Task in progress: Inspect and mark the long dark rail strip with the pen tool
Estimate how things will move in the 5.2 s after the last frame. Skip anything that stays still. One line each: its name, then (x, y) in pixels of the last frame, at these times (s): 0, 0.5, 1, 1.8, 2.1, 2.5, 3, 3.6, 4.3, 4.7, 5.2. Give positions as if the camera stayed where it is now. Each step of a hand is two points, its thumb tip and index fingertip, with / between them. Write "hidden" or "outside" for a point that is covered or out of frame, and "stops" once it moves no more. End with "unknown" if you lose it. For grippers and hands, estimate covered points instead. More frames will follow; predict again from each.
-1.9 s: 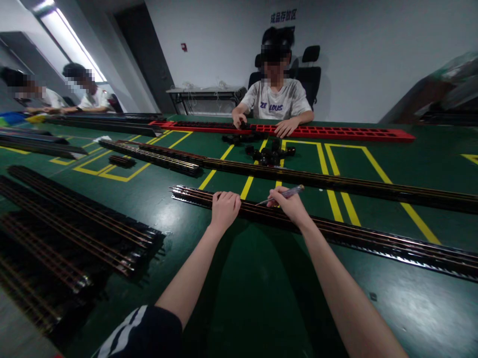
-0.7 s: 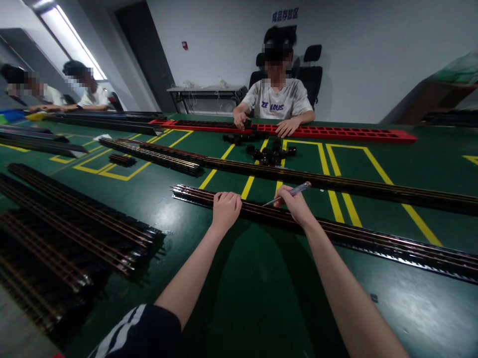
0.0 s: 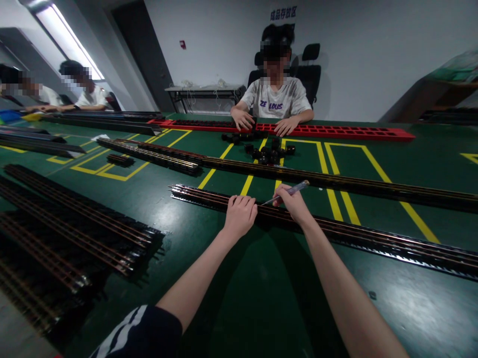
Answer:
gray pen tool: (288, 192) (286, 193) (284, 193) (288, 193) (292, 193) (287, 194) (286, 194) (286, 196) (291, 196) (298, 198) (302, 196)
left hand: (256, 205)/(257, 203) (251, 200)/(253, 201) (243, 197)/(246, 200) (243, 197)/(246, 200) (242, 197)/(245, 200) (237, 196)/(241, 199) (240, 197)/(243, 197) (251, 200)/(252, 201) stops
right hand: (274, 189)/(275, 198) (271, 189)/(272, 198) (270, 190)/(271, 199) (275, 191)/(276, 198) (279, 191)/(280, 198) (272, 191)/(273, 199) (271, 191)/(272, 199) (270, 193)/(272, 201) (278, 193)/(279, 201) (282, 196)/(283, 203) (288, 195)/(289, 202)

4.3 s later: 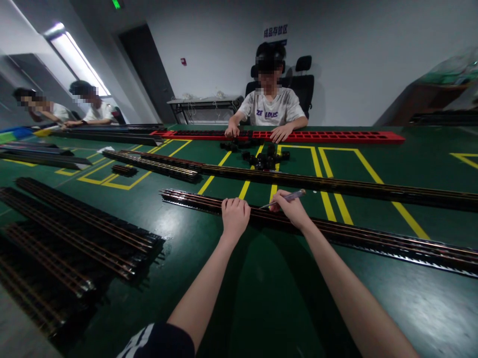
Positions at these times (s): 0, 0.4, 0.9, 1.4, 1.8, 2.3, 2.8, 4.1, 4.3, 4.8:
gray pen tool: (285, 199) (291, 201) (294, 199) (292, 200) (284, 202) (288, 201) (291, 201) (297, 198) (297, 198) (292, 199)
right hand: (272, 197)/(273, 204) (276, 199)/(277, 205) (281, 198)/(282, 205) (276, 195)/(280, 205) (269, 199)/(270, 206) (273, 197)/(276, 206) (276, 198)/(278, 207) (285, 197)/(286, 205) (284, 197)/(286, 204) (277, 197)/(280, 205)

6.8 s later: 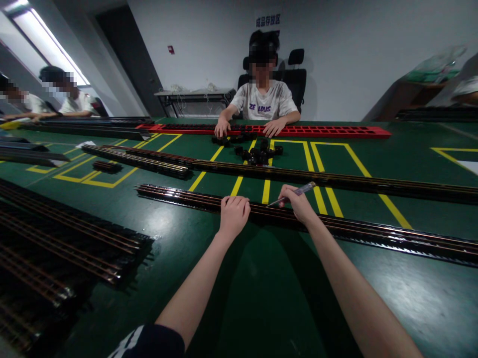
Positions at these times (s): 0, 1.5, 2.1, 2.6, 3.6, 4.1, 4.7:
left hand: (248, 202)/(250, 203) (237, 197)/(241, 201) stops
right hand: (280, 193)/(282, 200) (269, 194)/(273, 200) (273, 193)/(275, 201) (279, 193)/(282, 201) stops

